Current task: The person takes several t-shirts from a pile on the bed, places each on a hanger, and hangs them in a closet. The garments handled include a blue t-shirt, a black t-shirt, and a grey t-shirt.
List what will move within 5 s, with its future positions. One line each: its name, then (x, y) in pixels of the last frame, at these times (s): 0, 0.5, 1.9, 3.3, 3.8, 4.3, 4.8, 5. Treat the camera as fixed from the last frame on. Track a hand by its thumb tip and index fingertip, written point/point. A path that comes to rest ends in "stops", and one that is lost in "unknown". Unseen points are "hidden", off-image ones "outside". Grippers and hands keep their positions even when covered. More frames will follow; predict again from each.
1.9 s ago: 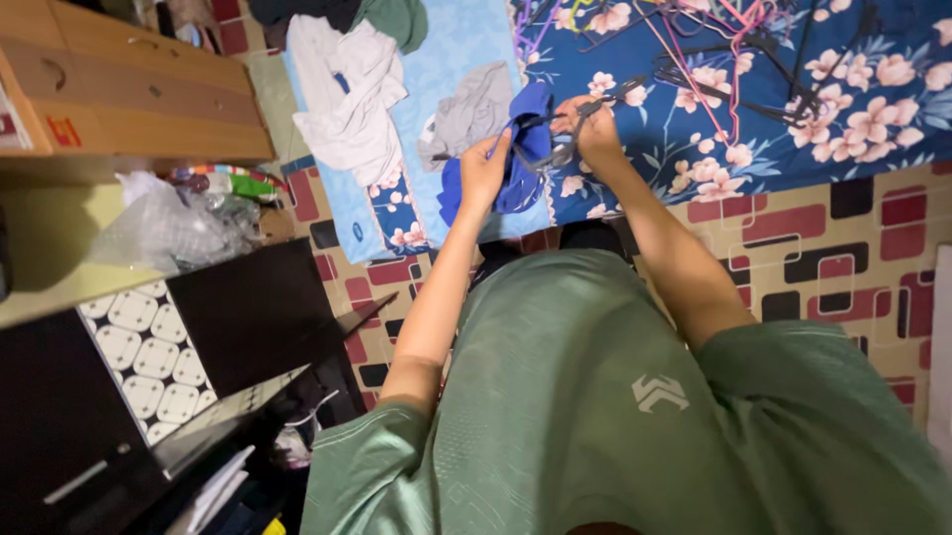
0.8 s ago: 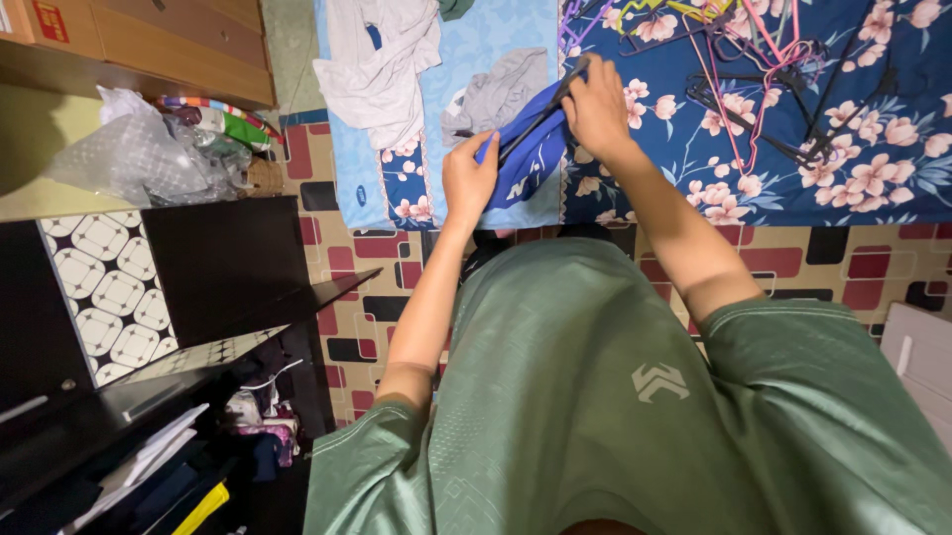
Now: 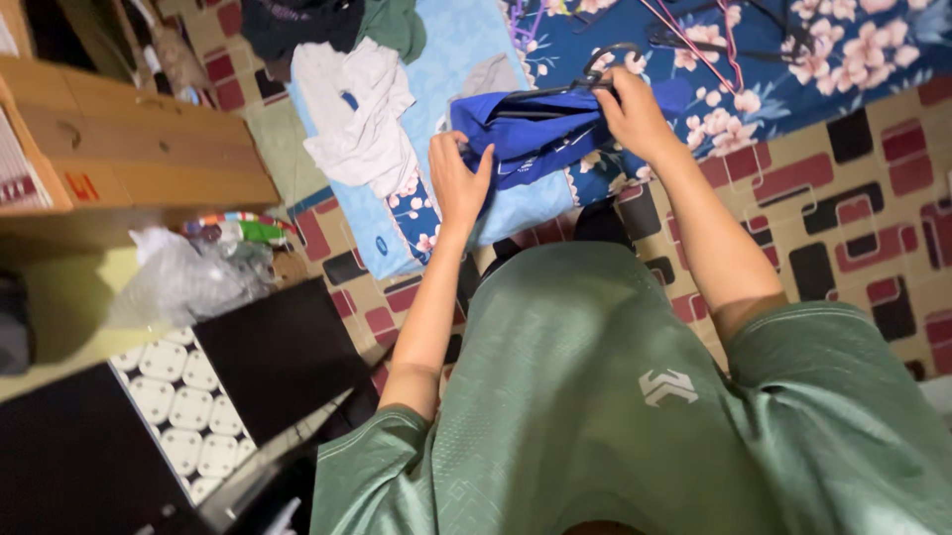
blue t-shirt: (538, 131) (562, 151) (596, 189) (564, 472) (570, 458) (547, 443) (535, 453) (546, 460)
black plastic hanger: (580, 85) (601, 116) (609, 187) (508, 468) (522, 465) (527, 487) (510, 487) (513, 476)
left hand: (490, 150)/(464, 141) (536, 131)/(526, 131) (528, 248)/(530, 260) outside (559, 502)/(545, 502) (561, 527)/(552, 528) (549, 520)/(539, 522) (549, 503)/(536, 506)
right hand: (597, 91)/(604, 84) (619, 128)/(627, 126) (629, 186)/(621, 180) (512, 458)/(512, 449) (528, 451)/(522, 447) (499, 362)/(488, 363) (493, 401)/(467, 415) (521, 462)/(500, 463)

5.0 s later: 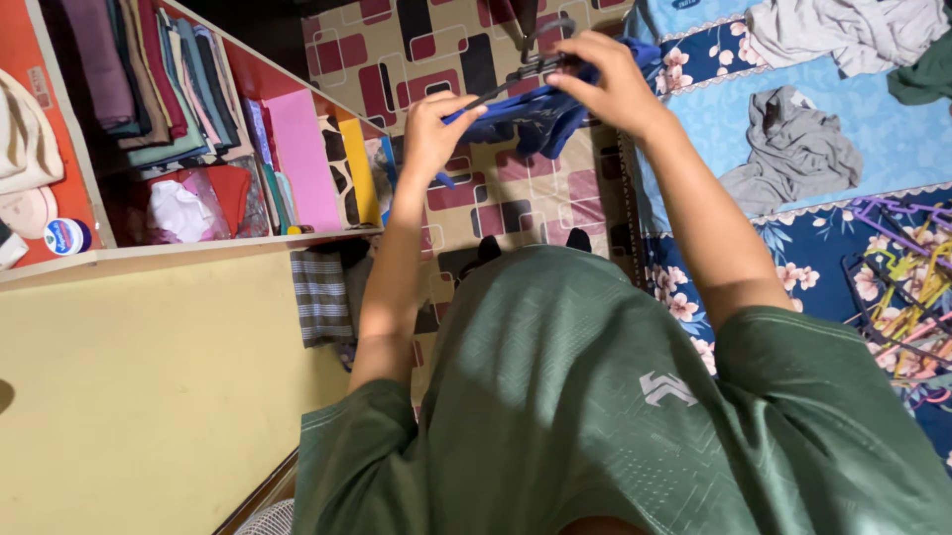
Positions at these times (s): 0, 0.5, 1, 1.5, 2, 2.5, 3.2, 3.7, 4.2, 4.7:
blue t-shirt: (538, 116) (538, 121) (546, 130) (531, 121) (547, 115) (530, 125) (512, 113) (548, 112) (553, 125) (538, 118)
black plastic hanger: (533, 68) (537, 72) (531, 71) (509, 61) (515, 47) (535, 51) (567, 32) (562, 34) (563, 51) (521, 47)
left hand: (483, 111)/(478, 95) (467, 132)/(475, 111) (484, 115)/(478, 97) (450, 103)/(454, 94) (461, 100)/(461, 93) (474, 118)/(464, 85) (383, 100)/(389, 82) (458, 91)/(456, 73) (481, 100)/(475, 82) (441, 96)/(434, 84)
right hand: (551, 82)/(554, 53) (554, 74)/(561, 62) (546, 74)/(551, 65) (649, 70)/(656, 61) (673, 41)/(676, 17) (552, 56)/(554, 51) (592, 33)/(592, 34) (579, 40)/(579, 42) (580, 56)/(580, 49) (666, 79)/(668, 58)

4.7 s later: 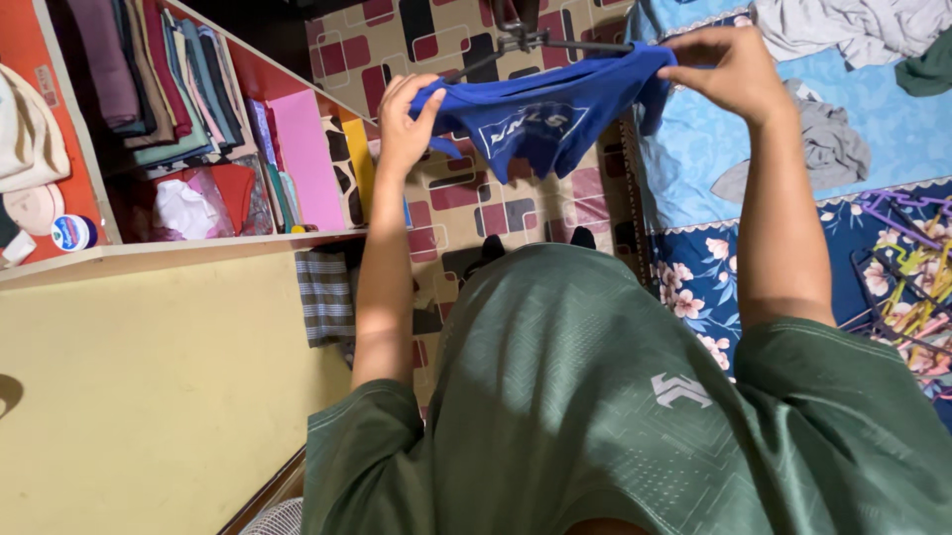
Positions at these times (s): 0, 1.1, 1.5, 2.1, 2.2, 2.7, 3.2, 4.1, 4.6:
blue t-shirt: (538, 113) (568, 123) (598, 111) (582, 90) (562, 87) (447, 50) outside outside outside
black plastic hanger: (521, 42) (576, 66) (600, 53) (584, 24) (558, 13) outside outside outside outside
left hand: (442, 92)/(435, 81) (497, 107)/(500, 86) (525, 99)/(521, 87) (526, 103)/(518, 94) (509, 95)/(501, 85) (412, 25)/(401, 11) outside outside outside
right hand: (667, 71)/(669, 50) (596, 70)/(601, 54) (623, 64)/(625, 48) (603, 22)/(599, 5) (580, 10)/outside outside outside outside outside

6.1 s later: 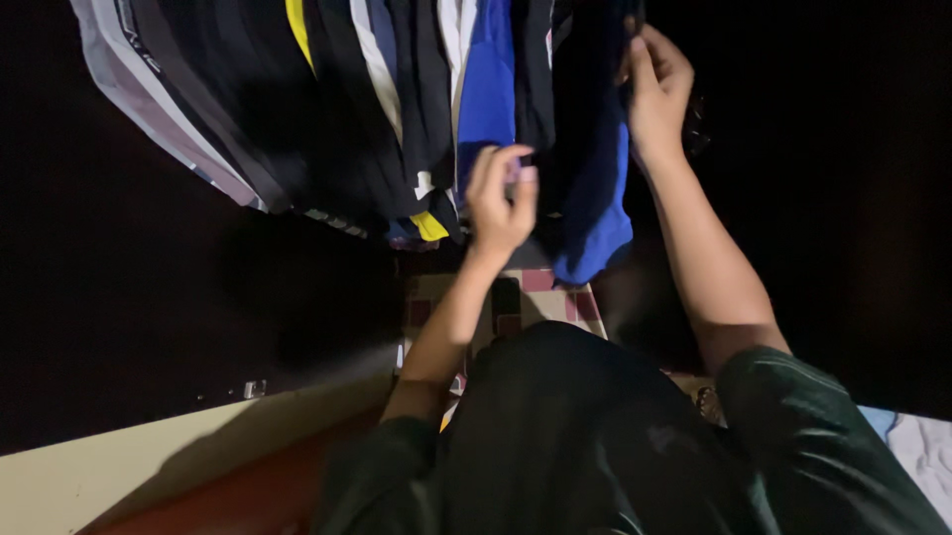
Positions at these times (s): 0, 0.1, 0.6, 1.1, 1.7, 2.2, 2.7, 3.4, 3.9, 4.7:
blue t-shirt: (598, 178) (595, 175) (591, 156) (584, 144) (585, 121) (582, 96) (579, 96) (572, 88) (570, 93) (561, 56)
black plastic hanger: (632, 24) (633, 5) outside outside outside outside outside outside outside hidden
left hand: (530, 166)/(526, 146) (591, 165)/(570, 131) (632, 76)/(603, 64) (612, 38)/(595, 37) outside outside outside outside outside (550, 177)/(552, 160)
right hand: (636, 39)/(627, 21) (635, 15)/(624, 0) outside outside outside outside outside outside outside (593, 44)/(616, 3)

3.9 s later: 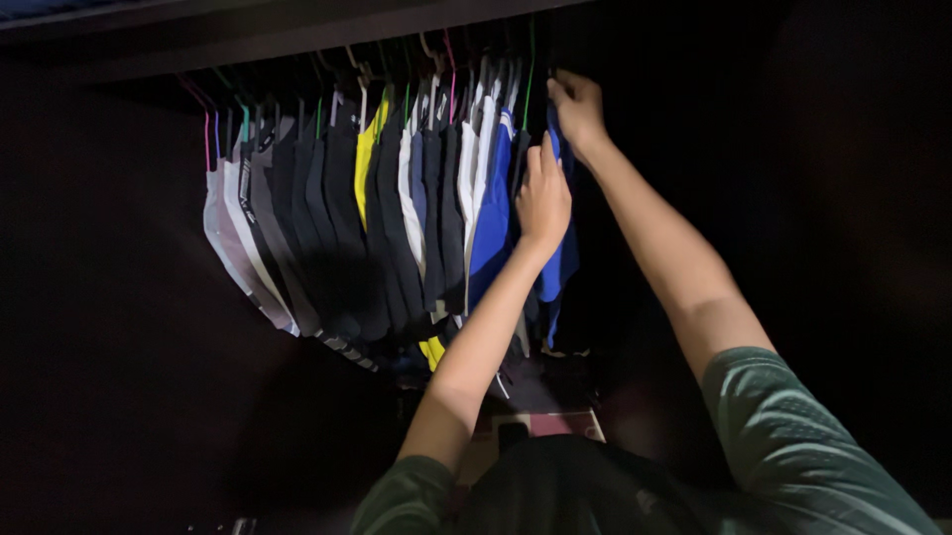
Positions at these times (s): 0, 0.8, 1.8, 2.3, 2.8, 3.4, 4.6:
blue t-shirt: (559, 245) (549, 220) stops
left hand: (560, 162)/(545, 130) (548, 311)/(549, 296) (594, 431)/(600, 429) outside outside outside outside
right hand: (550, 81)/(548, 75) (571, 210)/(584, 185) (668, 452)/(660, 462) outside outside outside outside

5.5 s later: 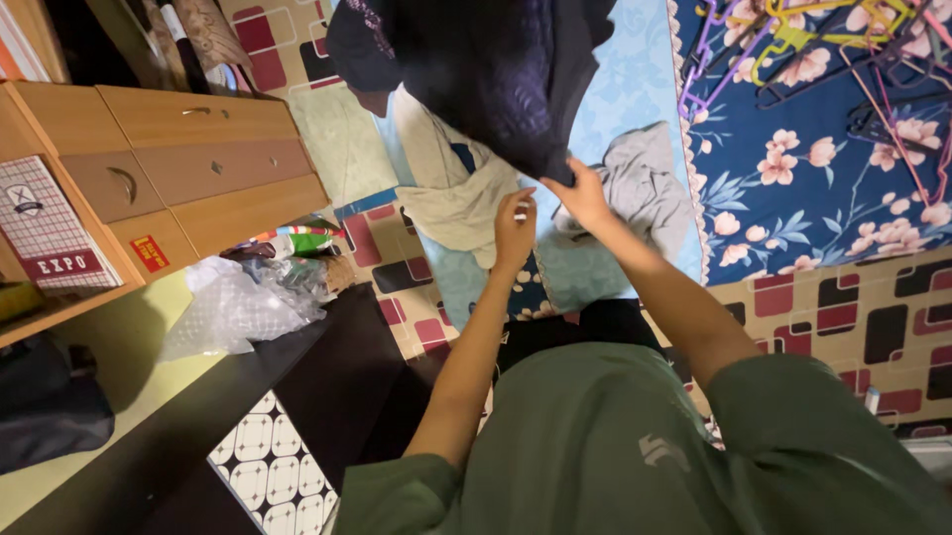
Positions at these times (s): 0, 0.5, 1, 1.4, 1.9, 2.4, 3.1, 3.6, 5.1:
black t-shirt with purple print: (498, 74) (544, 186) (619, 302) (612, 316) (617, 345) (646, 419) (745, 377) (757, 269) (830, 194)
left hand: (534, 204)/(534, 189) (611, 307)/(594, 274) (693, 362)/(687, 343) (654, 378)/(634, 386) (539, 375)/(541, 381) (545, 408)/(543, 402) (698, 376)/(682, 366) (744, 255)/(732, 248) (943, 135)/outside
right hand: (545, 180)/(555, 167) (606, 296)/(620, 301) (697, 348)/(736, 318) (694, 301)/(691, 289) (702, 315)/(702, 307) (711, 429)/(699, 425) (851, 324)/(843, 320) (810, 229)/(811, 223) (930, 151)/(944, 149)

